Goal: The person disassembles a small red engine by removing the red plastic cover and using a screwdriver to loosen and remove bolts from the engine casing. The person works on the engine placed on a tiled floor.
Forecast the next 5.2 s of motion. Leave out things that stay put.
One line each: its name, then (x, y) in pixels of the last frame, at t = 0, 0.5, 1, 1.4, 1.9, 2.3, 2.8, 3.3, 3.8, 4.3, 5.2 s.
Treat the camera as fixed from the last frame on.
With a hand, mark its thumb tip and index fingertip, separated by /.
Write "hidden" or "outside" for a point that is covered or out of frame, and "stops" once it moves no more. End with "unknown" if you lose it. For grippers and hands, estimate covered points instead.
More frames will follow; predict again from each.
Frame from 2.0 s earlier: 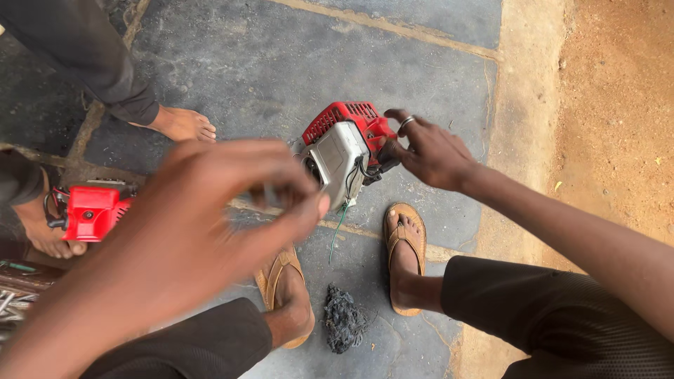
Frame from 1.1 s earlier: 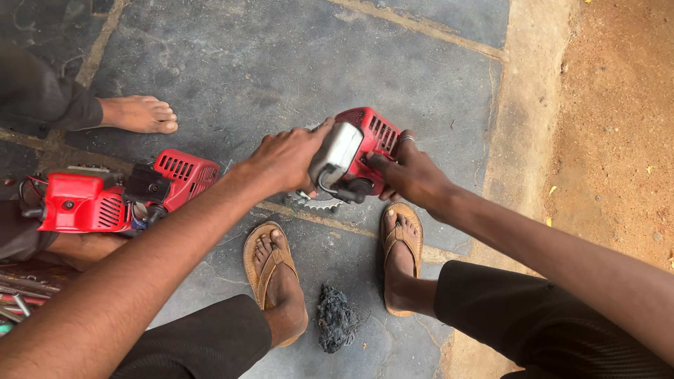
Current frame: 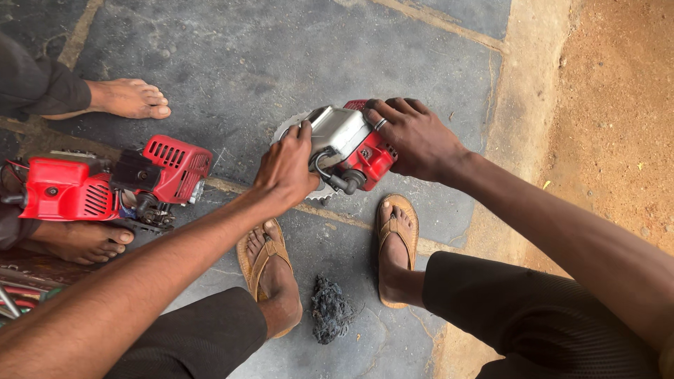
small engine with silver casing: (341, 143) (321, 140) (320, 148) (332, 165) (333, 163) (334, 157) (333, 158) (331, 156) stops
red plastic engine cover: (373, 153) (344, 153) (346, 170) (356, 187) (356, 183) (357, 178) (357, 178) (356, 177) (355, 177) (354, 179) (354, 182)
left hand: (307, 174)/(301, 120) (266, 152)/(289, 111) (272, 165)/(290, 104) (282, 181)/(299, 121) (275, 177)/(290, 125) (283, 173)/(298, 113) (284, 172)/(298, 114) (284, 173)/(299, 114) (263, 185)/(256, 127) (264, 190)/(256, 132) (342, 210)/(328, 199)
right hand: (385, 166)/(371, 108) (369, 179)/(361, 110) (362, 196)/(360, 119) (375, 211)/(367, 138) (374, 207)/(366, 140) (375, 203)/(365, 128) (372, 204)/(361, 128) (369, 206)/(358, 117) (370, 207)/(337, 127) (370, 209)/(335, 131) (372, 206)/(340, 132)

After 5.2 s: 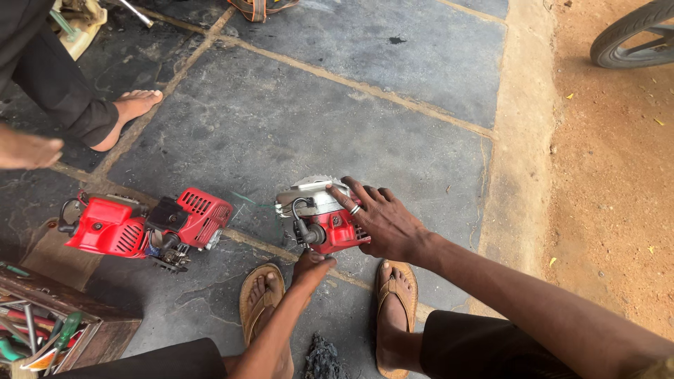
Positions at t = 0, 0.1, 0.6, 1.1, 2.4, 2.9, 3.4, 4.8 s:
small engine with silver casing: (324, 212) (322, 209) (324, 216) (329, 216) (324, 220) (323, 222) (324, 224) (339, 224)
red plastic engine cover: (342, 230) (340, 228) (342, 232) (344, 225) (338, 233) (343, 237) (348, 240) (360, 239)
left hand: (338, 263)/(326, 253) (334, 252)/(328, 240) (349, 253)/(330, 232) (348, 274)/(331, 258) (307, 216)/(304, 221) (316, 231)/(317, 232) (333, 251)/(324, 240) (307, 245)/(338, 194)
right hand: (359, 252)/(331, 188) (359, 249)/(330, 185) (365, 256)/(339, 183) (366, 258)/(339, 176) (359, 265)/(337, 181) (366, 267)/(339, 186) (371, 272)/(340, 190) (376, 269)/(357, 188)

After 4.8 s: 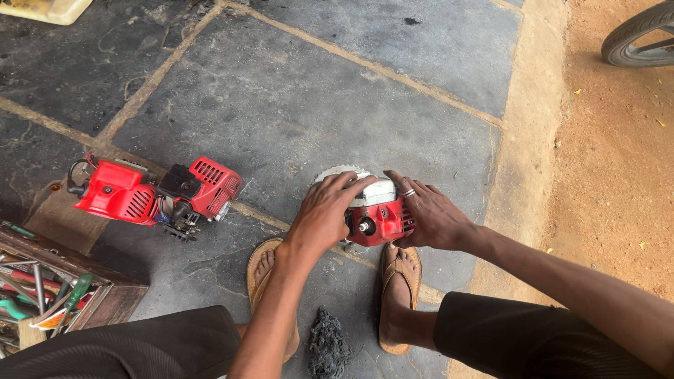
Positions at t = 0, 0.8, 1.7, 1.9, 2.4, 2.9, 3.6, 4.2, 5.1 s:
small engine with silver casing: (366, 205) (363, 200) (346, 173) (346, 174) (347, 177) (345, 178) (332, 187) (319, 180) (328, 181)
red plastic engine cover: (385, 222) (379, 213) (368, 179) (367, 180) (368, 185) (367, 185) (355, 195) (345, 181) (357, 181)
left hand: (334, 223)/(370, 175) (335, 208)/(378, 169) (316, 164)/(359, 136) (326, 169)/(359, 137) (324, 170)/(356, 139) (326, 174)/(352, 143) (303, 201)/(339, 156) (292, 198)/(314, 155) (304, 205)/(321, 157)
right hand: (398, 253)/(387, 171) (403, 242)/(389, 180) (391, 210)/(382, 147) (392, 213)/(380, 149) (388, 205)/(393, 155) (388, 218)/(388, 157) (393, 221)/(392, 179) (384, 197)/(383, 185) (404, 189)/(396, 174)

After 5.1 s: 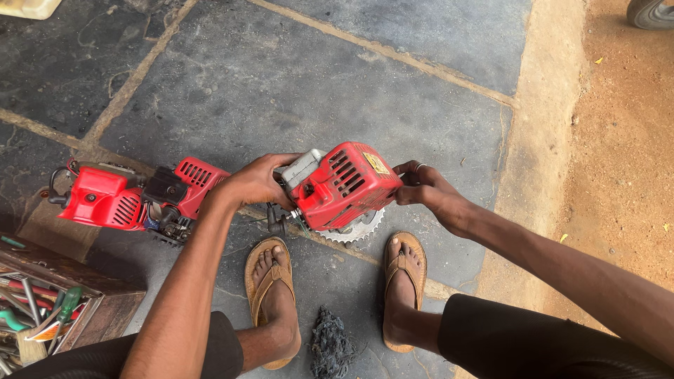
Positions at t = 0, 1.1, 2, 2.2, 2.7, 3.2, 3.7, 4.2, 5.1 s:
small engine with silver casing: (316, 187) (319, 190) (323, 193) (321, 192) (325, 189) (326, 189) (328, 193) (335, 196) (336, 196)
red plastic engine cover: (348, 186) (346, 191) (352, 193) (350, 193) (355, 189) (357, 190) (356, 193) (367, 198) (369, 190)
left hand: (292, 214)/(310, 160) (294, 216)/(320, 165) (296, 225)/(329, 155) (295, 226)/(326, 155) (297, 219)/(325, 154) (298, 221)/(329, 156) (300, 222)/(331, 156) (310, 226)/(334, 158) (323, 229)/(328, 152)
right hand: (397, 195)/(389, 176) (379, 210)/(371, 148) (380, 209)/(357, 149) (387, 209)/(366, 152) (389, 205)/(386, 171) (389, 204)/(389, 172) (387, 207)/(364, 150) (381, 212)/(368, 151) (376, 197)/(365, 135)

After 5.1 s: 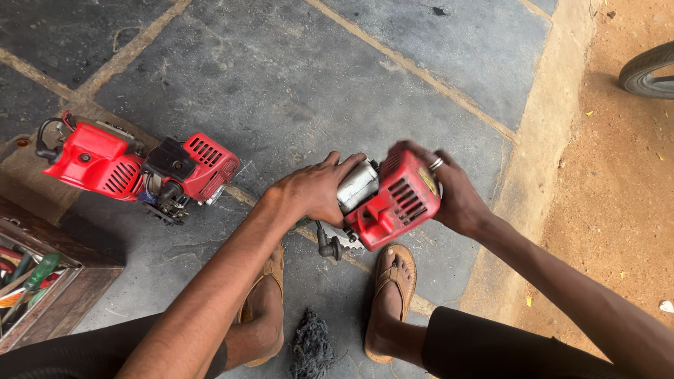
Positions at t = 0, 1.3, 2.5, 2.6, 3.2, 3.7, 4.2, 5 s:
small engine with silver casing: (360, 200) (363, 197) (374, 199) (372, 200) (381, 203) (381, 206) (363, 203) (373, 195)
red plastic engine cover: (398, 200) (392, 213) (393, 215) (390, 216) (401, 221) (404, 223) (417, 217) (445, 227)
left hand: (343, 232)/(356, 153) (334, 226)/(365, 152) (342, 224)/(387, 158) (339, 226)/(389, 161) (347, 228)/(394, 162) (346, 226)/(396, 165) (326, 208)/(380, 157) (339, 219)/(381, 158)
right hand: (404, 208)/(404, 143) (420, 230)/(404, 204) (397, 247)/(369, 199) (389, 247)/(368, 199) (393, 254)/(387, 204) (395, 256)/(382, 213) (432, 259)/(417, 198) (454, 275)/(431, 195)

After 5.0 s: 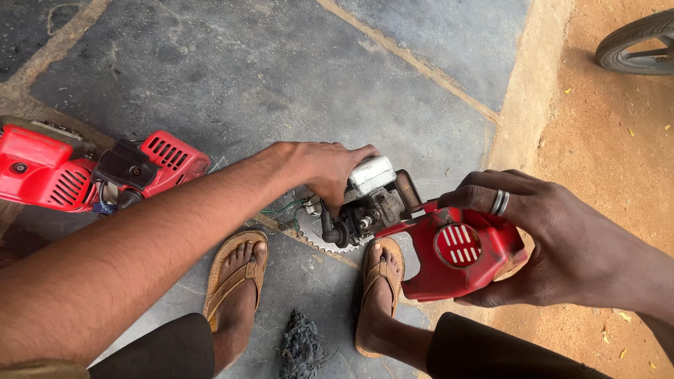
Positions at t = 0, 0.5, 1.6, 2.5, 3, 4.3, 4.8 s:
red plastic engine cover: (461, 251) (430, 276) (362, 330) (208, 313) hidden (149, 311) (149, 311)
left hand: (332, 229)/(375, 157) (335, 228)/(373, 157) (343, 225)/(382, 158) (340, 224)/(382, 159) (340, 227)/(383, 159) (341, 221)/(377, 156) (333, 209)/(340, 165)
right hand: (473, 305)/(444, 212) (465, 336)/(420, 237) (441, 362)/(364, 294) (242, 292)/(222, 284) (209, 320)/(188, 309) (403, 245)/(408, 160) (379, 240)/(402, 163)

